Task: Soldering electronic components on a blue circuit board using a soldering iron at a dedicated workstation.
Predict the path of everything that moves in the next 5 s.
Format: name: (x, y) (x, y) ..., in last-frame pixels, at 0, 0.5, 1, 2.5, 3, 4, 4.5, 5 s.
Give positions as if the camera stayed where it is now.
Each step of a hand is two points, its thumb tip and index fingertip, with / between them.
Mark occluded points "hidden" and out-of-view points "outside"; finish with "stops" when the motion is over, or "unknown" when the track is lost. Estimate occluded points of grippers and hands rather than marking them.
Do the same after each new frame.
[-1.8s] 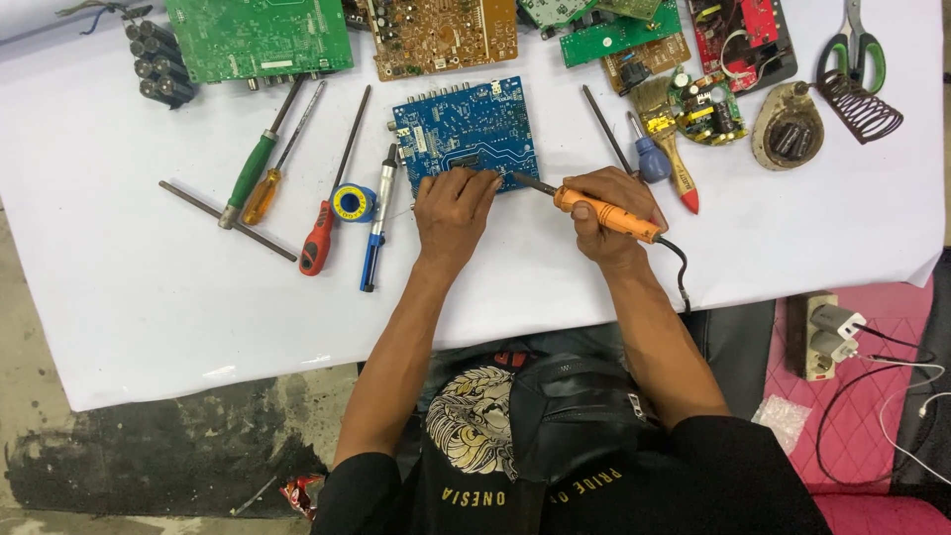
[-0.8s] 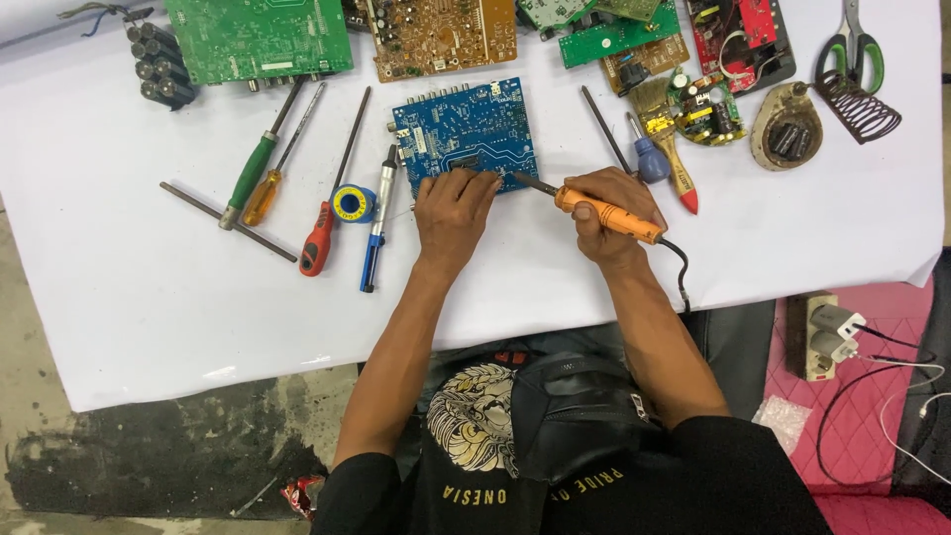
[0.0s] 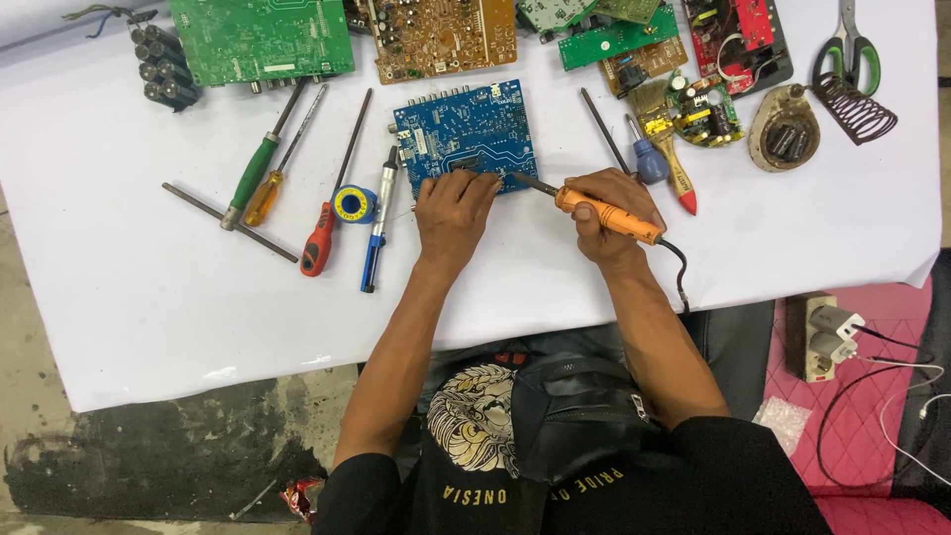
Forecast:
orange soldering iron: (599, 211) (599, 209) (600, 159) (551, 149) (569, 170) (562, 176) stops
left hand: (497, 182)/(495, 178) (497, 181)/(493, 177) (472, 164)/(473, 163) (456, 142)/(456, 139) stops
right hand: (580, 203)/(566, 181) (582, 201)/(567, 179) (574, 148)/(576, 115) (532, 155)/(531, 103) (551, 161)/(548, 135) (542, 163)/(538, 145) stops

